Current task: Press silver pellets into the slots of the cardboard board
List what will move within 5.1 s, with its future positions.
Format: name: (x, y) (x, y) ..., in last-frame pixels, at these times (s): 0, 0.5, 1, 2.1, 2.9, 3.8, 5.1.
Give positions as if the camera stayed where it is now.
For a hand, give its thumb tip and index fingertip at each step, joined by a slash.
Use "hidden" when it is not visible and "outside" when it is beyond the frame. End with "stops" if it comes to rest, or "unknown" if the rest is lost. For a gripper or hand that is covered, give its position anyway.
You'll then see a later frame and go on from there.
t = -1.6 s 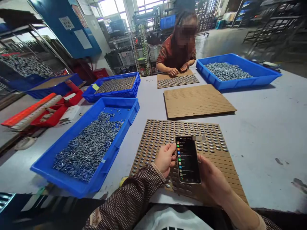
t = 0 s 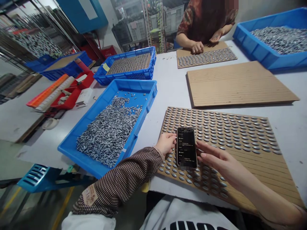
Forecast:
handful of silver pellets: hidden hidden (169, 152) (199, 186) (211, 182) (228, 190) (240, 184)
silver pellet: hidden hidden hidden (217, 191) (243, 156) (266, 149) (272, 153)
left hand: (178, 137)/(181, 137) (177, 138)/(178, 136) (174, 142)/(173, 142) (217, 192)/(206, 187) (215, 177)/(220, 173) (242, 180)/(238, 178) (242, 178)/(244, 172)
right hand: (202, 154)/(196, 143) (203, 155)/(196, 144) (203, 156)/(197, 145) (216, 192)/(213, 194) (248, 160)/(242, 159) (273, 154)/(262, 153) (274, 174)/(267, 167)

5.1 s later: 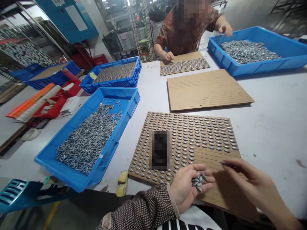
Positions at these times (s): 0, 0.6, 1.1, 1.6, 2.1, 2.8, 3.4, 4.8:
handful of silver pellets: (199, 181) (197, 184) (196, 177) (193, 184) (187, 182) (186, 183) (187, 185) (191, 178)
silver pellet: (223, 163) (233, 150) (235, 152) stops
silver pellet: hidden hidden hidden hidden (199, 178) (196, 149) (197, 148) hidden
left hand: (200, 176)/(203, 170) (200, 179)/(203, 173) (196, 168)/(200, 164) (196, 173)/(198, 169) (200, 183)/(196, 176) (189, 168)/(190, 172) (194, 172)/(194, 171) (195, 174)/(194, 167)
right hand: (228, 170)/(224, 164) (238, 153)/(233, 153) (229, 164)/(223, 156) (209, 182)/(203, 179) (205, 184)/(201, 185) (202, 152)/(198, 151) (201, 150)/(197, 152) (210, 153)/(206, 152)

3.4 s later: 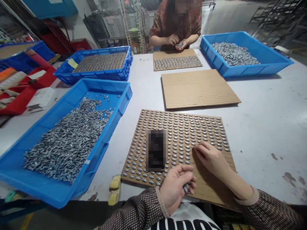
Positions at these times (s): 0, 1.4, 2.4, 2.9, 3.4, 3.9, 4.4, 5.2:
handful of silver pellets: (187, 187) (190, 179) (192, 180) (190, 180) (180, 176) (169, 172) (158, 169) (179, 192)
silver pellet: hidden hidden hidden (194, 169) (213, 157) (216, 158) (207, 149) (207, 150)
left hand: (194, 174)/(193, 171) (194, 174)/(192, 167) (196, 169)/(193, 167) (195, 169)/(198, 163) (152, 139)/(154, 133) (147, 140)/(151, 134) (162, 159)/(166, 154) (187, 181)/(188, 176)
right hand: (197, 149)/(194, 151) (206, 152)/(201, 151) (205, 152)/(199, 150) (202, 174)/(192, 169) (219, 166)/(214, 159) (220, 163)/(217, 158) (212, 153)/(208, 151) (210, 152)/(207, 152)

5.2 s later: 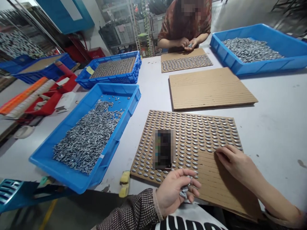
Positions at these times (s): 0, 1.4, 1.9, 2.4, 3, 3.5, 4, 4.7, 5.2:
handful of silver pellets: (185, 190) hidden hidden hidden (179, 184) hidden hidden (187, 185) hidden
silver pellet: hidden (198, 175) (223, 168) (225, 151) (224, 152) (224, 153) stops
left hand: (193, 180)/(195, 176) (198, 178)/(201, 177) (159, 146)/(162, 137) (168, 153)/(171, 153) (184, 171)/(186, 172) (165, 169)/(169, 163) (159, 173)/(163, 160) (205, 191)/(200, 185) (194, 190)/(201, 191)
right hand: (220, 153)/(217, 153) (209, 183)/(199, 176) (228, 175)/(225, 171) (230, 156)/(226, 155) (227, 155)/(223, 155) (232, 161)/(228, 155) (235, 169)/(230, 161) (206, 195)/(201, 196) (204, 194)/(198, 186)

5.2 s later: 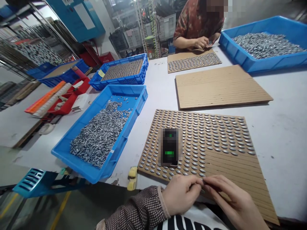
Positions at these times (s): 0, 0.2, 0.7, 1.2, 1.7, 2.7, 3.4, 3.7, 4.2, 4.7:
handful of silver pellets: hidden hidden hidden (187, 195) (189, 199) hidden hidden hidden (199, 191) (199, 189)
silver pellet: (203, 182) (208, 178) (227, 169) (240, 152) (242, 153) stops
silver pellet: hidden hidden hidden hidden hidden (216, 185) (254, 163) (255, 160) (252, 158) (251, 158)
left hand: (201, 187)/(208, 189) (178, 171)/(182, 160) (170, 166)/(170, 156) (196, 188)/(195, 184) (201, 188)/(197, 184) (210, 178)/(203, 179) (202, 174)/(201, 174) (208, 178)/(208, 184) (213, 191)/(214, 188) (218, 194)/(214, 189)
right hand: (211, 190)/(204, 183) (214, 187)/(208, 181) (233, 176)/(229, 170) (247, 158)/(240, 155) (247, 160)/(240, 154) (223, 191)/(218, 190) (261, 173)/(256, 166) (261, 171)/(255, 164) (261, 168)/(254, 162) (260, 166)/(252, 161)

